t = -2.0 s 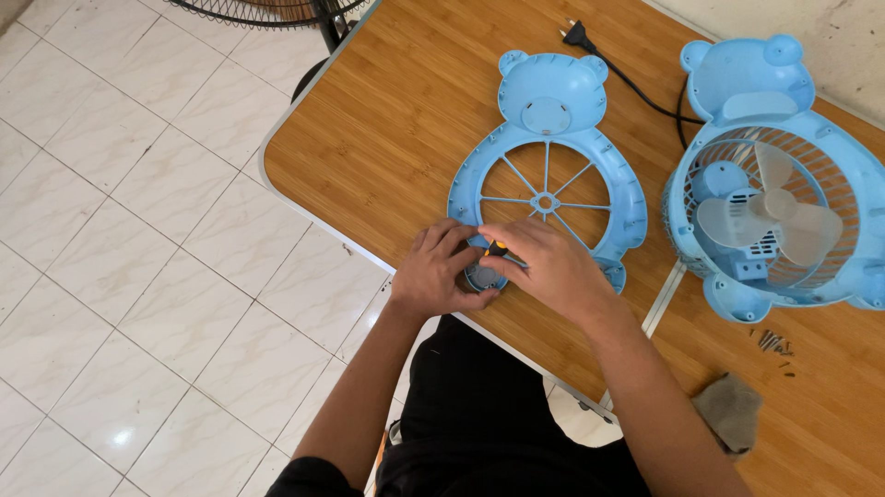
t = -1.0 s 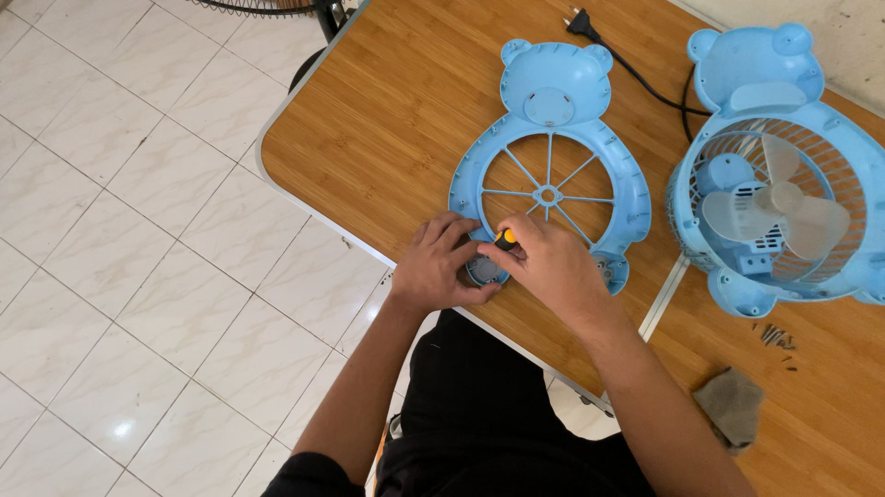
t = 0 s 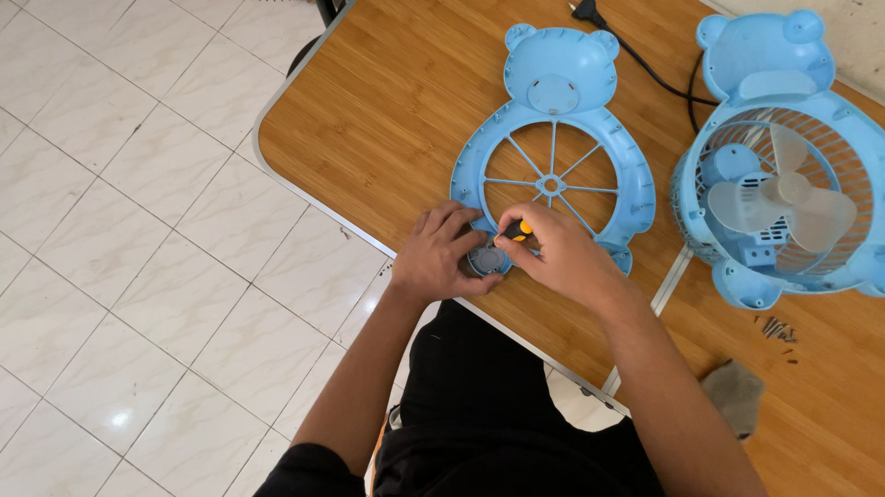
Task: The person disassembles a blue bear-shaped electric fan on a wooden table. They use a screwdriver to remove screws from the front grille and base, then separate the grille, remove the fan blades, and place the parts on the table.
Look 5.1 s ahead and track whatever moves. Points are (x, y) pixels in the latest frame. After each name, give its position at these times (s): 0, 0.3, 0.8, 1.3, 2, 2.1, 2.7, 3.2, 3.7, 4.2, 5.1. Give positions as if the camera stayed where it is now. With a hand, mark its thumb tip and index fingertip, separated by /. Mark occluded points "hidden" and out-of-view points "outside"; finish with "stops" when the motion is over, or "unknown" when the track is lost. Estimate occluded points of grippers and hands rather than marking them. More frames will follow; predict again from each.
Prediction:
black and orange screwdriver: (516, 231) (515, 240) (511, 225) (516, 227) (510, 224) (512, 227) (506, 221) (503, 238) (505, 238) (497, 239) (499, 234)
left hand: (495, 279)/(483, 241) (494, 279)/(482, 241) (495, 279)/(483, 240) (497, 278)/(484, 241) (498, 278)/(483, 240) (497, 277)/(483, 240) (497, 278)/(484, 238) (498, 278)/(487, 235) (495, 279)/(482, 242) (496, 276)/(485, 234) (497, 274)/(483, 216)
right hand: (496, 246)/(503, 227) (500, 255)/(504, 233) (492, 238)/(505, 220) (496, 232)/(516, 200) (503, 235)/(502, 199) (508, 240)/(505, 203) (490, 235)/(505, 210) (493, 249)/(493, 231) (492, 257)/(483, 208) (486, 254)/(483, 226) (493, 252)/(482, 207)

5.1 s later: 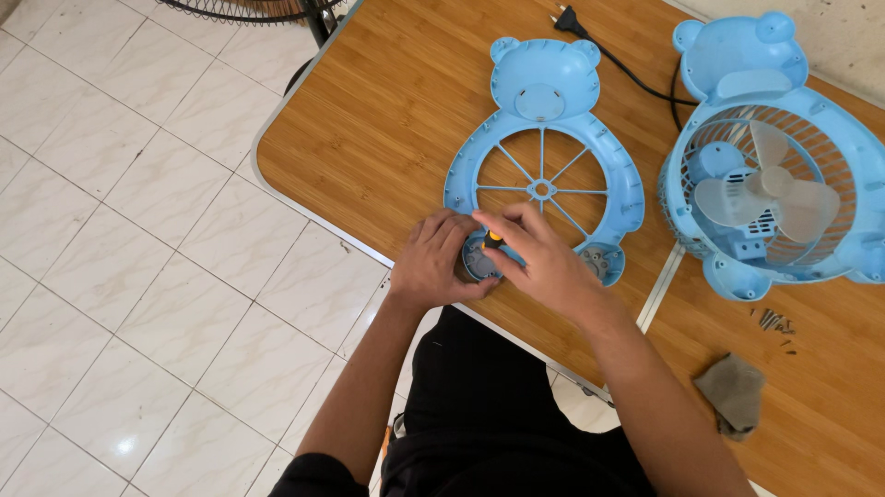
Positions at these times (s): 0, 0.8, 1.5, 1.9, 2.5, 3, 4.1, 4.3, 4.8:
right hand: (487, 258)/(474, 215) (496, 257)/(474, 225) (486, 253)/(470, 227) (482, 260)/(470, 233) (491, 254)/(473, 231) (491, 258)/(474, 230) (479, 259)/(473, 239) (488, 262)/(472, 236) (494, 249)/(476, 225)

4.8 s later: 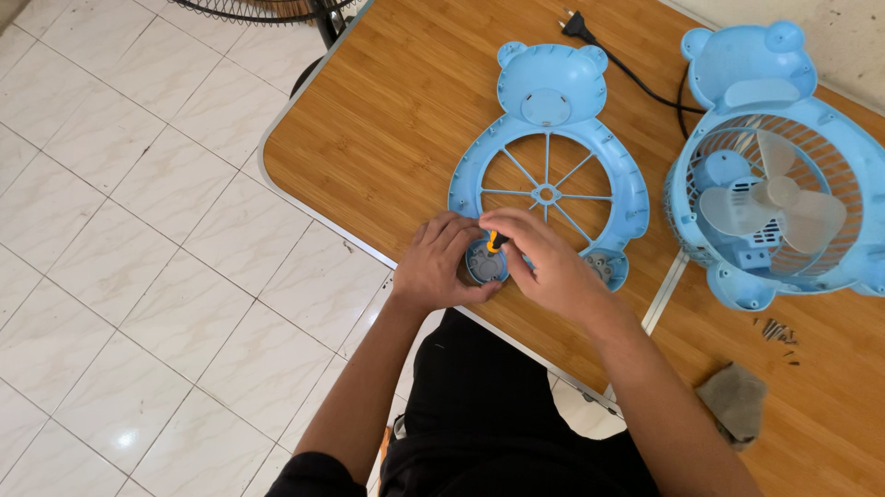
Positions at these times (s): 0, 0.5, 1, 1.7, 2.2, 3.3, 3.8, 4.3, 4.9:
black and orange screwdriver: (495, 242) (540, 229) hidden hidden hidden (645, 293) (746, 352) (773, 357) (807, 364)
left hand: (496, 285)/(481, 231) (495, 285)/(480, 232) (493, 283)/(478, 233) (489, 281)/(479, 232) (492, 283)/(479, 235) (494, 286)/(484, 251) (585, 342)/(597, 311) (670, 387)/(681, 337) (632, 322)/(639, 287)
right hand: (500, 252)/(483, 227) (531, 228)/(517, 207) (486, 260)/(501, 262) (489, 262)/(499, 257) (488, 263)/(498, 257) (615, 278)/(616, 267) (733, 342)/(735, 333) (760, 345)/(761, 341) (793, 369)/(835, 346)

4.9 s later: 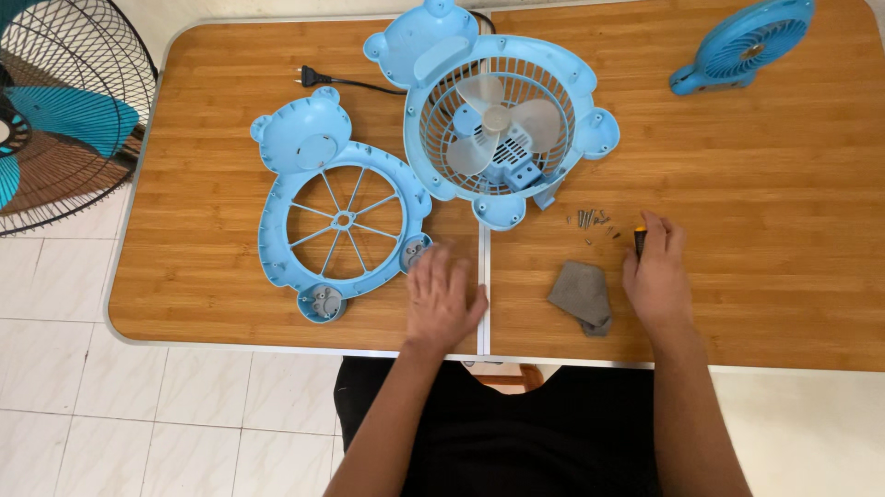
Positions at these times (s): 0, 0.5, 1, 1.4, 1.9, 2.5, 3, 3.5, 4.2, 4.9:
black and orange screwdriver: (640, 240) (643, 249) (641, 279) stops
blue bear-shaped front grille: (343, 220) (348, 219) (328, 224) (305, 232) (319, 231) (319, 233) (329, 238) (338, 246) (327, 246) (306, 247)
gray round paw insert: (415, 254) (415, 254) (403, 254) (380, 269) (395, 266) (398, 274) (405, 288) (409, 296) (405, 289) (380, 291)
left hand: (483, 290)/(468, 259) (443, 269)/(415, 242) (422, 266)/(394, 246) (398, 291)/(367, 259) (389, 293)/(375, 275) (400, 292)/(381, 275) (394, 300)/(386, 281) (423, 322)/(389, 277) (420, 313)/(392, 278) (398, 307)/(372, 274)
right hand: (631, 251)/(646, 215) (635, 247)/(649, 227) (459, 272)/(447, 241) (402, 269)/(375, 253) (408, 269)/(411, 268) (412, 269)/(410, 270) (426, 300)/(399, 279) (420, 283)/(423, 280) (427, 281)/(401, 266) (399, 285)/(389, 276)

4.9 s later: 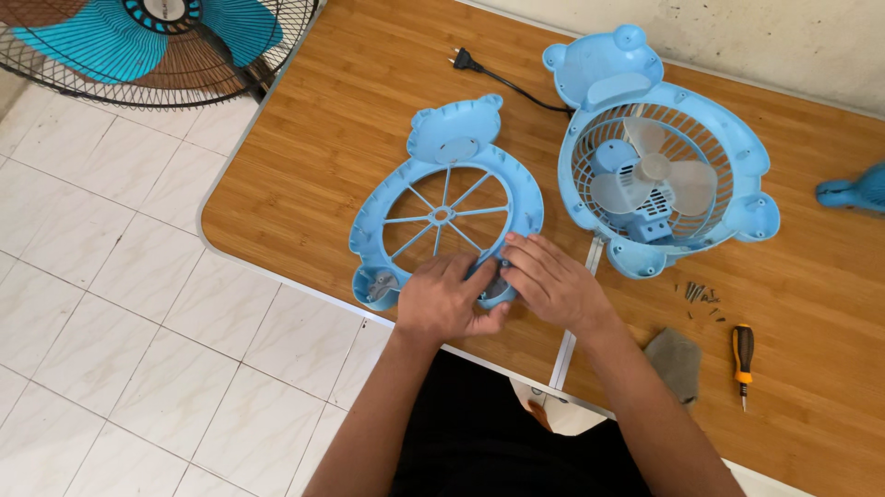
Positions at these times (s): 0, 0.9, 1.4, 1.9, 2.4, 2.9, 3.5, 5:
blue bear-shaped front grille: (441, 215) (440, 211) (450, 204) (460, 208) (460, 212) stops
gray round paw insert: (494, 280) (476, 280) (485, 274) (506, 280) (503, 289) (503, 281) (614, 291) (764, 302)
left hand: (506, 302)/(492, 262) (492, 296)/(470, 268) (471, 282)/(470, 266) (485, 280)/(490, 264) (483, 288)/(489, 269) (489, 307)/(491, 255) (520, 308)/(505, 268) (696, 347)/(680, 293)
right hand: (510, 281)/(510, 269) (495, 277)/(486, 259) (488, 276)/(498, 269) (512, 290)/(507, 267) (502, 291)/(506, 274) (504, 278)/(509, 262) (618, 304)/(623, 289) (763, 308)/(774, 299)

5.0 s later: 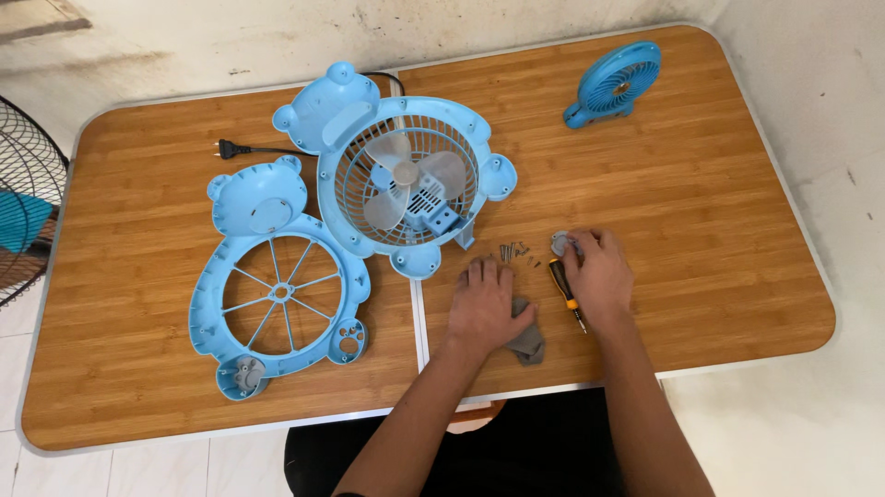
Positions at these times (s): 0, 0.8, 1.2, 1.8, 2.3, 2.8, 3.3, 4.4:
blue bear-shaped front grille: (281, 291) (285, 290) (308, 279) (270, 283) (272, 278) (283, 280) (284, 273) (293, 277)
gray round paw insert: (563, 244) (544, 267) stops
gray round paw insert: (248, 374) (248, 374) (269, 364) (263, 372) (271, 363) (279, 358) (287, 347) (300, 363)
left hand: (534, 307)/(504, 267) (269, 400)/(224, 372) (269, 392)/(251, 383) (268, 402)/(250, 389) (252, 387)/(242, 382) (260, 385)/(252, 376) (269, 375)/(262, 367) (278, 379)/(270, 358)
right hand: (566, 249)/(571, 237) (315, 377)/(305, 360) (300, 372)/(272, 364) (278, 370)/(267, 368) (287, 368)/(281, 356) (288, 356)/(295, 356) (290, 351)/(299, 350) (297, 356)/(293, 351)

